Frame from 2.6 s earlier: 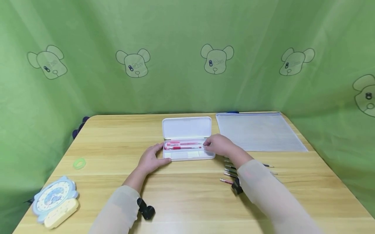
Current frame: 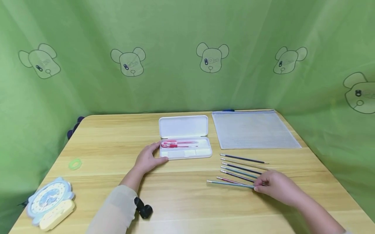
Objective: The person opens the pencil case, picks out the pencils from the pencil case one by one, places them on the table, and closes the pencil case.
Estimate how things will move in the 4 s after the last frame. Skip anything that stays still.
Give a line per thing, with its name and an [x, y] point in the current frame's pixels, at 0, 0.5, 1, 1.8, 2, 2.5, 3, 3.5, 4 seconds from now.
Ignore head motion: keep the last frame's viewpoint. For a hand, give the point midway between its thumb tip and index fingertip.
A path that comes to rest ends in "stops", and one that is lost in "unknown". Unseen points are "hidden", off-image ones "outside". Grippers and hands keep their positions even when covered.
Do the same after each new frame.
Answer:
white plastic pencil case: [185, 138] [185, 138] [185, 138] [185, 138] [185, 138] [185, 139] [185, 147] stops
right hand: [262, 187] [266, 194] [267, 195] [224, 122] [213, 116] [209, 118] [208, 138] [211, 145] [216, 142]

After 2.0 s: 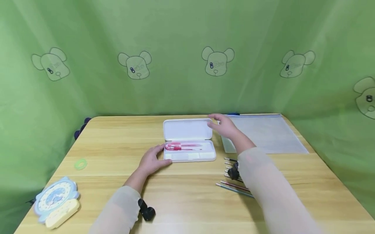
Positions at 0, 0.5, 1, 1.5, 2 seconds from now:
white plastic pencil case: [189, 141] [189, 142] [189, 149] stops
right hand: [218, 119] [213, 121] [212, 141] [215, 149] [220, 145]

